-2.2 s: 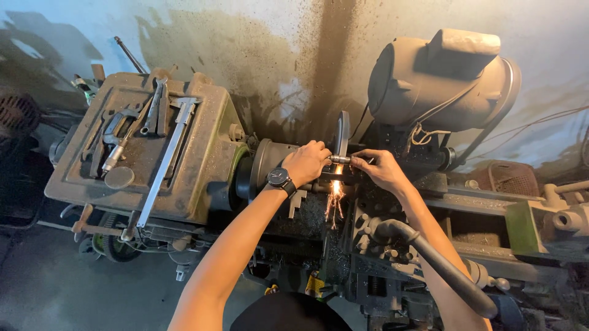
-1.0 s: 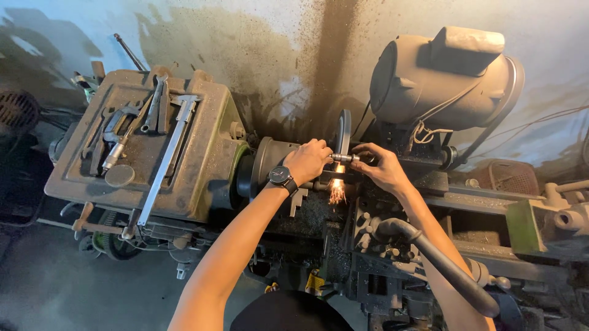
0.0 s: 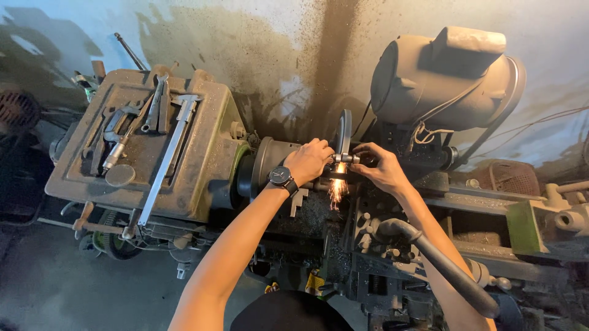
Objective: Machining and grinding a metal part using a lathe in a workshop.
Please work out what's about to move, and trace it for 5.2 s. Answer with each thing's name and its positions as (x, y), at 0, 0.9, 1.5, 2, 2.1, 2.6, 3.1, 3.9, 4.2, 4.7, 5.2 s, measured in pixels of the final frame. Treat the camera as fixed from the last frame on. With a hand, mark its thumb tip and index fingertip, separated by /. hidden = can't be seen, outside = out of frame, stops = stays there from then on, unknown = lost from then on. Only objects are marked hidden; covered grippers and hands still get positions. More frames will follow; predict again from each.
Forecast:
small steel camshaft: (345, 158) (348, 164) (337, 169) (349, 179) (349, 178) (343, 174) (351, 168) (347, 166) (344, 166) stops
left hand: (331, 161)/(330, 157) (329, 167)/(327, 163) (320, 173)/(321, 165) (326, 179)/(327, 168) (328, 181)/(328, 169) (321, 178)/(320, 168) (331, 172)/(329, 164) (330, 168)/(326, 163) (330, 167)/(326, 163) (331, 165)/(323, 163) (325, 171)/(325, 158)
right hand: (352, 166)/(355, 151) (373, 177)/(372, 157) outside (371, 256)/(376, 252) (374, 251)/(379, 247) (436, 280)/(438, 278) (498, 282)/(492, 281) (373, 177)/(375, 165) (354, 180)/(359, 156) (351, 178)/(355, 161) (353, 173)/(353, 160)

